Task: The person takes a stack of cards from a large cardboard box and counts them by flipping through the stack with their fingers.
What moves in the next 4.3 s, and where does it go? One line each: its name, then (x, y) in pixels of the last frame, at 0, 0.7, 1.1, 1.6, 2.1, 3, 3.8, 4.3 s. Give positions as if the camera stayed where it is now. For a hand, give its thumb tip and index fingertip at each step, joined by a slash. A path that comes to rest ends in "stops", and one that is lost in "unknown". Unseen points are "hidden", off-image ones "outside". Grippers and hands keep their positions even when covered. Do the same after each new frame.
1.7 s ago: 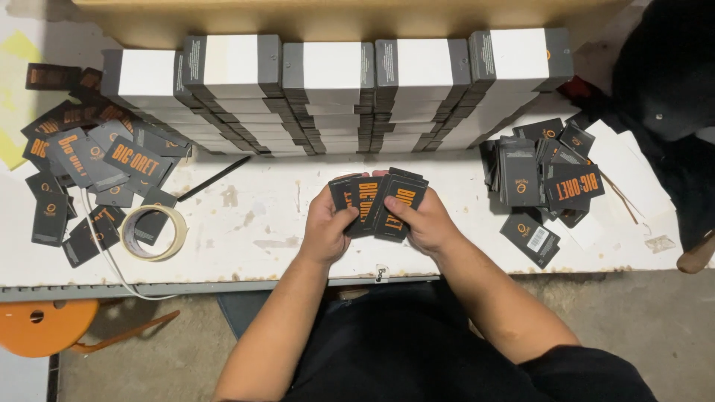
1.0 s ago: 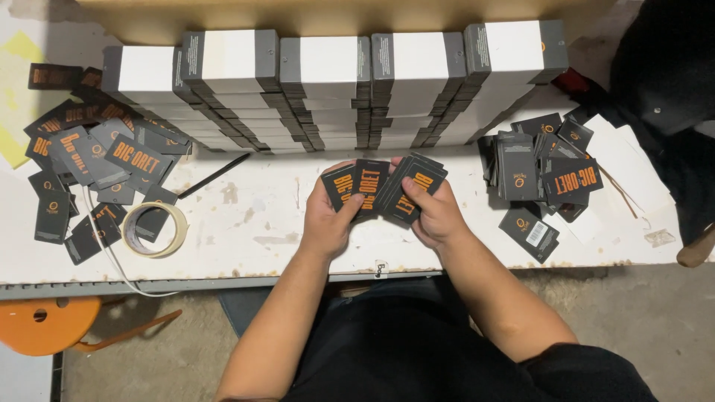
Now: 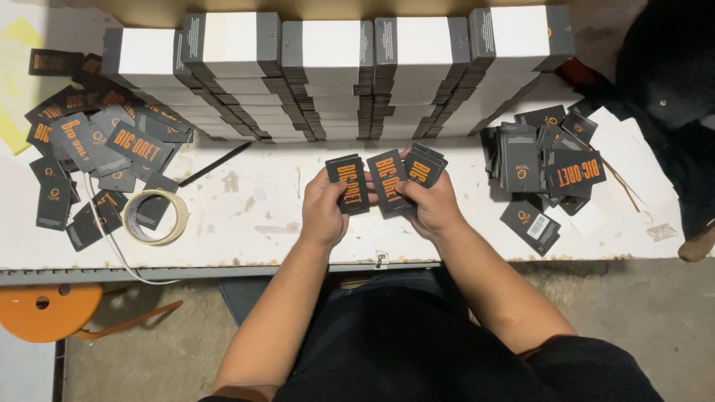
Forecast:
stack of black and orange cards: (383, 181) (385, 180) (390, 182) (395, 186) (396, 190) (387, 203) (377, 214) (382, 217)
left hand: (345, 183)/(360, 168) (370, 183)/(365, 176) (362, 182)/(379, 173) (375, 193)/(378, 173) (393, 214)/(399, 174) (417, 230)/(411, 184) (398, 204)/(380, 162) (388, 191)/(375, 158)
right hand: (392, 189)/(395, 160) (379, 192)/(391, 164) (379, 193)/(388, 167) (364, 213)/(379, 167) (364, 211)/(392, 160) (366, 243)/(409, 143) (360, 258)/(402, 160) (361, 261)/(400, 162)

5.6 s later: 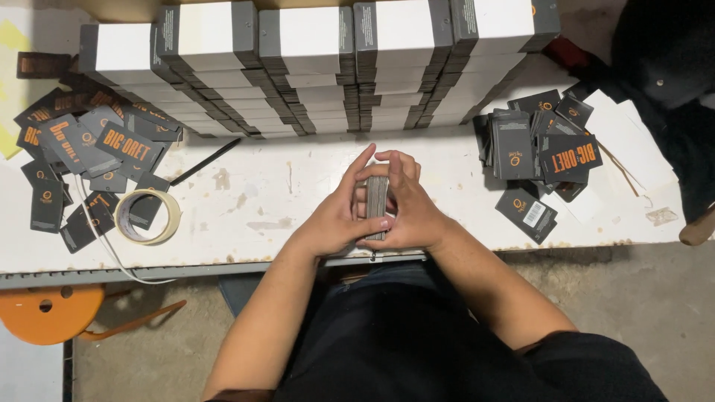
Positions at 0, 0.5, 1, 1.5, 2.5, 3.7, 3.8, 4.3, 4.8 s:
stack of black and orange cards: (377, 204) (375, 179) (360, 189) (344, 182) (353, 189) (356, 183) (355, 183) (355, 179) (354, 174)
left hand: (390, 228)/(369, 148) (378, 196)/(376, 148) (359, 201)/(374, 155) (355, 195)/(347, 152) (351, 205)/(348, 160) (359, 201)/(357, 152) (354, 197)/(355, 152) (350, 188)/(347, 149) (351, 190)/(340, 150)
right hand: (353, 245)/(390, 154) (361, 202)/(376, 174) (362, 190)/(357, 178) (341, 213)/(367, 144) (361, 178)/(360, 173) (363, 179)/(363, 174) (364, 179)/(364, 174) (370, 171)/(369, 170) (388, 155)/(385, 147)

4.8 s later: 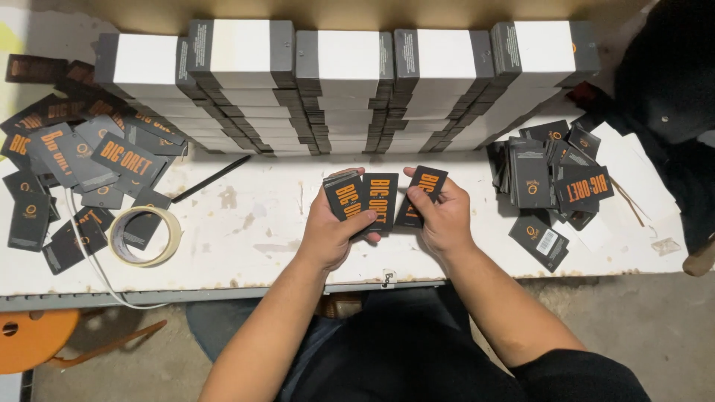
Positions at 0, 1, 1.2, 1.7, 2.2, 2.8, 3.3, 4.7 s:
left hand: (375, 216)/(364, 174) (359, 210)/(366, 181) (378, 210)/(374, 189) (365, 208)/(367, 185) (365, 210)/(366, 187) (365, 207)/(364, 189) (358, 207)/(366, 179) (361, 207)/(367, 188)
right hand: (414, 182)/(409, 173) (413, 183)/(411, 182) (401, 193)/(400, 192) (406, 193)/(403, 188) (411, 185)/(410, 183) (407, 186)/(406, 183) (414, 181)/(412, 179) (421, 182)/(416, 178)

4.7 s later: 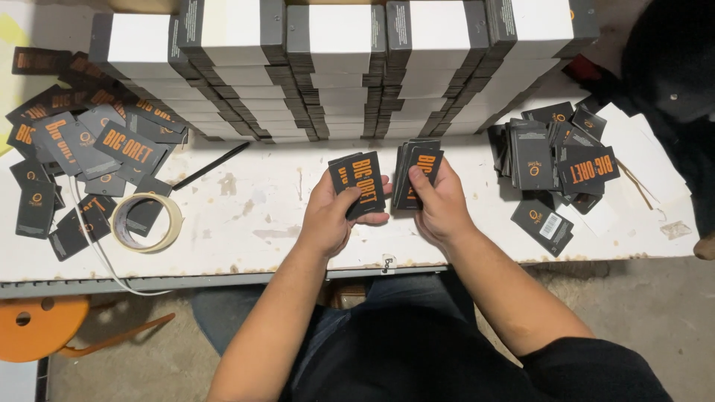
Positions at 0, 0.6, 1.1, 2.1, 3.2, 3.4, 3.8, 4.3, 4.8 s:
stack of black and orange cards: (385, 180) (389, 179) (381, 185) (386, 193) (380, 187) (377, 191) (372, 194) (362, 196) (371, 200)
black card with orange logo: (533, 160) (533, 160) (533, 160) (533, 160) (533, 160) (533, 160) (533, 160) (540, 162) (590, 164)
left hand: (358, 190)/(363, 171) (357, 185)/(366, 169) (372, 191)/(374, 180) (357, 188)/(369, 180) (408, 206)/(402, 173) (398, 203)/(393, 179) (396, 201)/(397, 177) (359, 184)/(351, 156) (374, 191)/(360, 155)
right hand: (418, 164)/(413, 161) (409, 166)/(407, 160) (392, 182)/(390, 176) (391, 185)/(387, 156) (377, 209)/(390, 195) (380, 206)/(388, 197) (392, 221)/(390, 196) (546, 199)/(551, 170) (630, 173)/(621, 164)

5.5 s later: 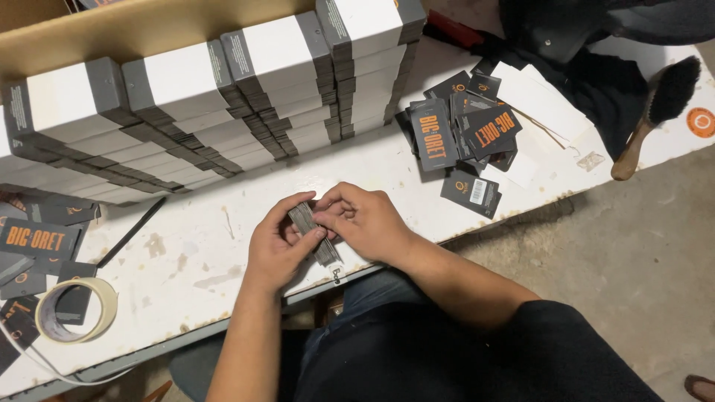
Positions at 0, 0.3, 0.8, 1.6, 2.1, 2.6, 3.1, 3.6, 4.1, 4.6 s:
stack of black and orange cards: (314, 232) (301, 232) (294, 227) (289, 227) (280, 226) (274, 224) (287, 217) (292, 215) (294, 214) (306, 208)
left hand: (322, 234)/(310, 195) (311, 225)/(304, 197) (298, 217)/(295, 190) (289, 216)/(278, 187) (287, 212)/(273, 191) (273, 210)/(260, 196) (282, 230)/(259, 193) (291, 226)/(284, 193) (287, 218)/(287, 191) (283, 215)/(285, 198)
right hand: (318, 217)/(321, 209) (406, 172)/(407, 165) (444, 164)/(442, 158) (314, 246)/(304, 224) (300, 262)/(299, 223) (285, 246)/(289, 214) (304, 228)/(301, 202) (311, 225)/(302, 201) (313, 227)/(320, 173) (320, 215)/(320, 189)

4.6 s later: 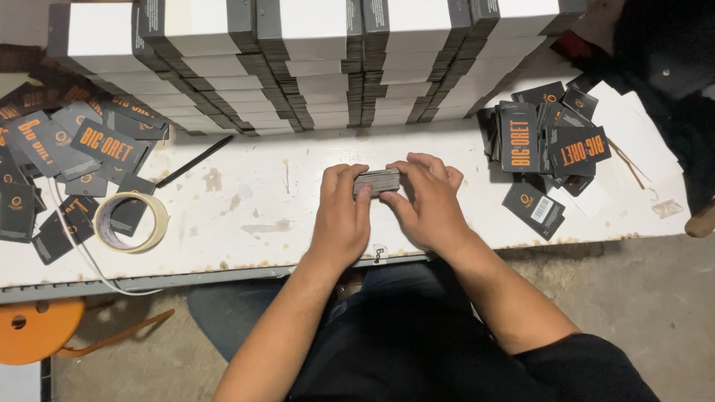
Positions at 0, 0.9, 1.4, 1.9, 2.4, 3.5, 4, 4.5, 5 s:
left hand: (357, 183)/(361, 166) (354, 198)/(347, 165) (354, 194)/(358, 172) (358, 191)/(347, 173) (362, 198)/(352, 172) (370, 195)/(351, 179) (371, 194)/(351, 180) (371, 191)/(367, 163) (372, 194)/(372, 173)
right hand: (385, 192)/(392, 167) (385, 193)/(390, 169) (381, 193)/(375, 168) (378, 194)/(386, 168) (377, 193)/(382, 168) (375, 192)/(384, 164) (377, 191)/(391, 172) (378, 191)/(390, 165) (381, 196)/(385, 177)

